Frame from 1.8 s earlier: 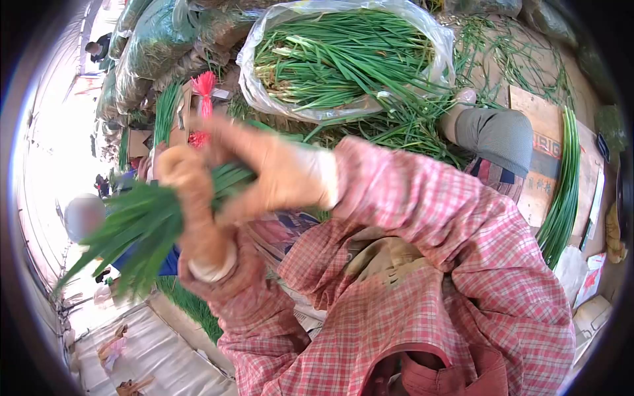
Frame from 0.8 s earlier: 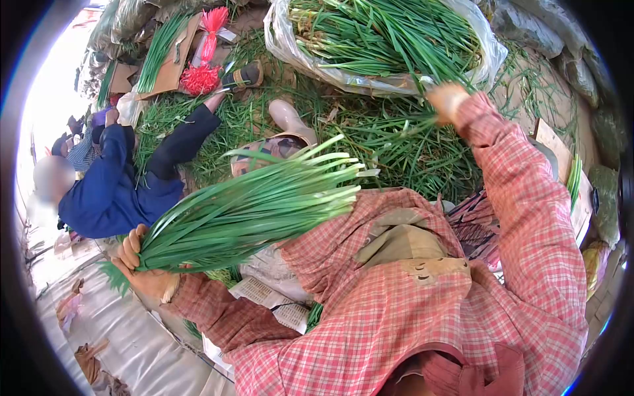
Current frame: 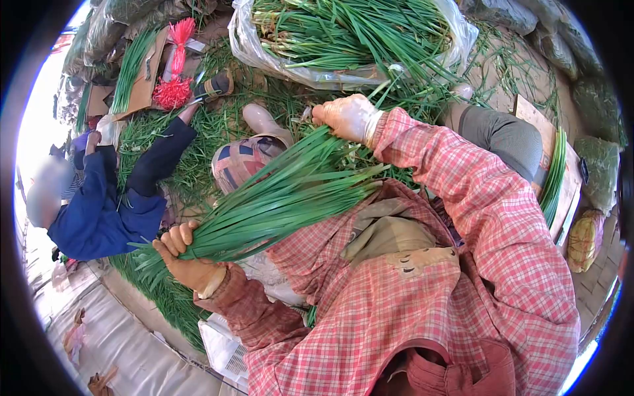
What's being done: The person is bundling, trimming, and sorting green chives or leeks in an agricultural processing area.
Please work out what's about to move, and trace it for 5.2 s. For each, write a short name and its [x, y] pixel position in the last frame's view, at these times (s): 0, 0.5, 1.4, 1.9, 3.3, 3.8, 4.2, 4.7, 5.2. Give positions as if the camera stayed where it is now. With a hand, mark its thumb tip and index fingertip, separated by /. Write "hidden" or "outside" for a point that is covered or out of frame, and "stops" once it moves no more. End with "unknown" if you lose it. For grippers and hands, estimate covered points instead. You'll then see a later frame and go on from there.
bunch of green chives: [267, 206] [265, 213] [277, 200] [300, 188] [286, 212] [294, 213] [291, 217] [293, 217] [273, 231]
left hand: [155, 239]/[174, 255] [180, 283]/[192, 293] [212, 270]/[219, 270] [213, 252]/[217, 257] [230, 275]/[234, 279] [229, 278]/[231, 283] [218, 282]/[222, 286] [211, 281]/[219, 287] [186, 291]/[195, 295]
right hand: [328, 129]/[318, 120] [402, 102]/[399, 85] [330, 166]/[331, 159] [390, 132]/[392, 129] [299, 141]/[294, 115] [407, 48]/[418, 38] [305, 168]/[303, 168] [320, 163]/[324, 152] [356, 143]/[355, 148]

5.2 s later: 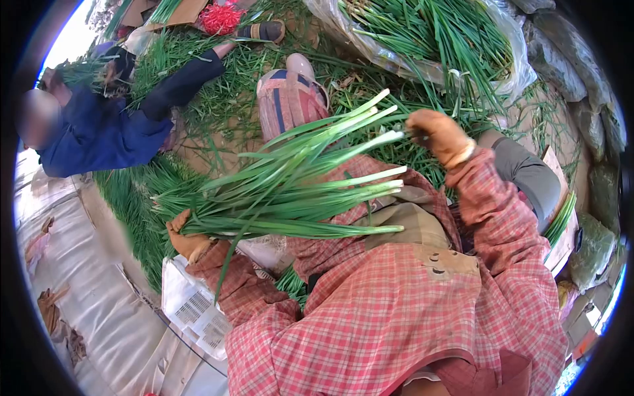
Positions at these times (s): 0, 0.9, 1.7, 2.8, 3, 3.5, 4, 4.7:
bunch of green chives: [282, 183] hidden [502, 175] [331, 40] [313, 33] [271, 78] [236, 112] [375, 33]
right hand: [414, 120]/[411, 126] [549, 68]/outside [491, 231]/[482, 173] unknown

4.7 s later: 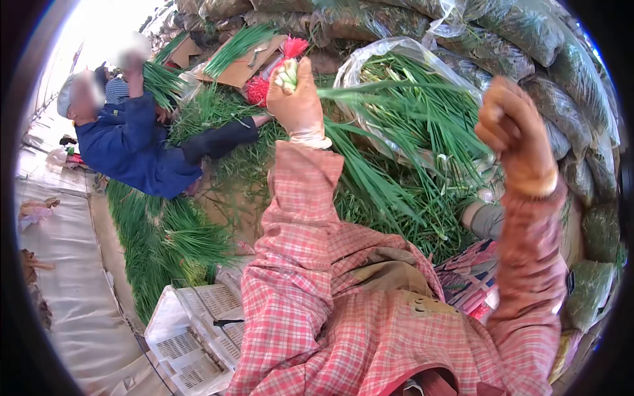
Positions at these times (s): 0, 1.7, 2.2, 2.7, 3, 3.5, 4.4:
bunch of green chives: [371, 134] [607, 274] [545, 275] [550, 249] stops
bunch of green chives: hidden hidden hidden hidden [411, 92] [386, 90] [383, 126]

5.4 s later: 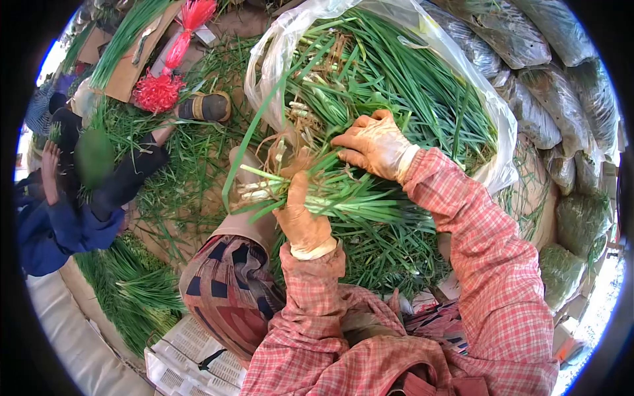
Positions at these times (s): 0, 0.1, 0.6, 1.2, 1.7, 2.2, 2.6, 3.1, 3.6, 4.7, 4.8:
bunch of green chives: [337, 196] [338, 202] hidden [433, 293] [357, 348] outside [215, 366] [228, 390] [232, 361] [249, 310] [247, 299]
left hand: [301, 176]/[294, 162] [289, 189]/[280, 174] unknown
right hand: [342, 160]/[338, 144] [359, 159]/[351, 138] [408, 161]/[412, 118] [419, 330]/[391, 313] [384, 361]/[364, 336] [364, 350]/[342, 337] [455, 224]/[453, 225] [289, 316]/[277, 292] [317, 242]/[324, 227] [347, 354]/[338, 345] [411, 341]/[398, 334]

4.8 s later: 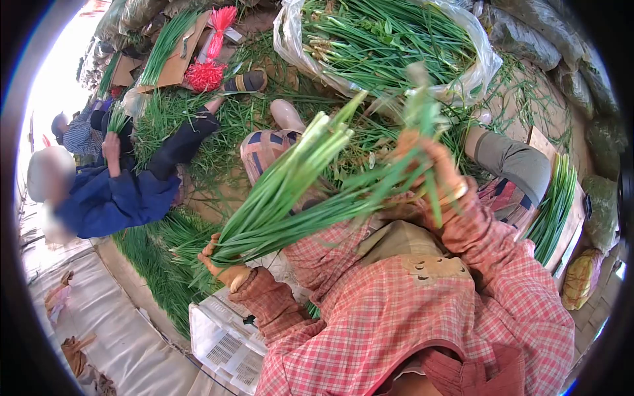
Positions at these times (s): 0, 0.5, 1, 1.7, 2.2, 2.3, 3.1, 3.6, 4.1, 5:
bunch of green chives: [287, 193] [291, 197] [291, 206] [291, 202] [292, 196] [291, 198] [273, 229] [284, 239] [278, 235] [290, 226]
single chive stalk: hidden hidden [474, 88] [459, 124] hidden hidden hidden hidden hidden hidden
left hand: [197, 253]/[209, 251] [205, 252]/[216, 241] [208, 254]/[217, 243] [229, 258]/[237, 247] [233, 254]/[238, 247] [233, 255]/[237, 248] [201, 269]/[215, 274] [200, 284]/[210, 288] [198, 281]/[209, 285] [201, 260]/[212, 267]
right hand: [415, 134]/[404, 138] [379, 101]/[372, 87] [557, 70]/[553, 63] [475, 197]/[465, 150] [306, 158]/[311, 145] [289, 173]/[297, 171] [353, 170]/[343, 167] [400, 216]/[397, 217] [326, 167]/[326, 149] [481, 134]/[478, 117]

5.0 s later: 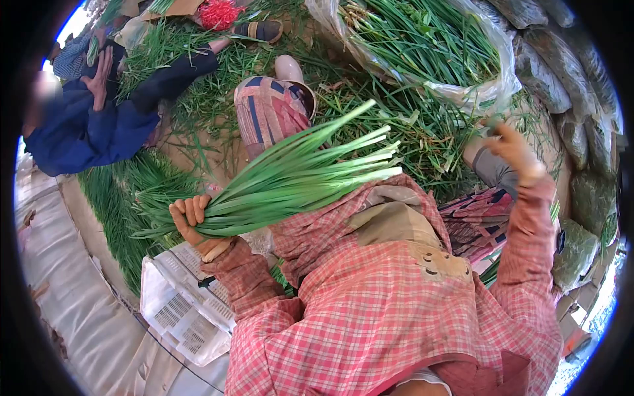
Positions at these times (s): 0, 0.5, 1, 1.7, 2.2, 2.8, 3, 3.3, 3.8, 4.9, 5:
bunch of green chives: [282, 183] [277, 179] [268, 165] [276, 163] [275, 170] [278, 167] [279, 168] [277, 167] [276, 168] [272, 171] [271, 171]
left hand: [170, 206]/[182, 216] [164, 201]/[175, 209] [187, 212]/[190, 211] [182, 217]/[193, 218] [175, 214]/[185, 222] [191, 210]/[201, 218] [194, 210]/[203, 220] [198, 214]/[207, 222] [219, 214]/[225, 219] [239, 215]/[233, 215] [239, 215]/[234, 216]
right hand: [498, 142]/[499, 126] [326, 96]/[333, 91] [439, 126]/[439, 112] [452, 152]/[447, 145] [357, 138]/[352, 131] [354, 144]/[348, 136] [351, 130]/[350, 125] [398, 89]/[387, 87] [461, 59]/[445, 57] [399, 165]/[396, 159] [412, 157]/[412, 157]

